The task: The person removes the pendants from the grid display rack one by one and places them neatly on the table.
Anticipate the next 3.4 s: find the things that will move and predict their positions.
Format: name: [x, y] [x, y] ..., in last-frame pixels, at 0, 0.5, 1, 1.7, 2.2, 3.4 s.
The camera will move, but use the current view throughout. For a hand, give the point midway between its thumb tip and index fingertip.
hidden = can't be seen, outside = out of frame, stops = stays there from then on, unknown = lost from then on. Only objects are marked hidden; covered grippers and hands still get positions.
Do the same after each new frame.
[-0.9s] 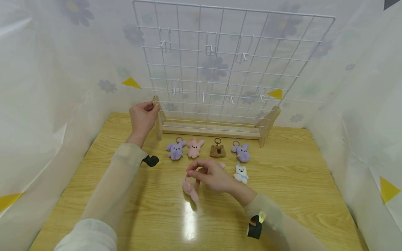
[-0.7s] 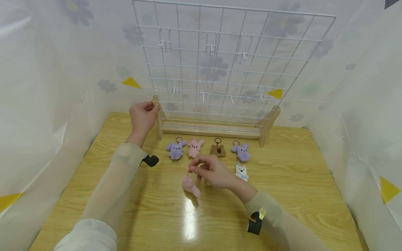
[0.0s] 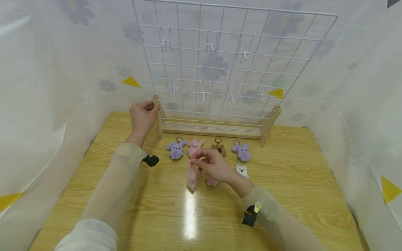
right hand: [193, 161] [191, 158] [190, 157] [196, 156] [197, 157] [224, 152]

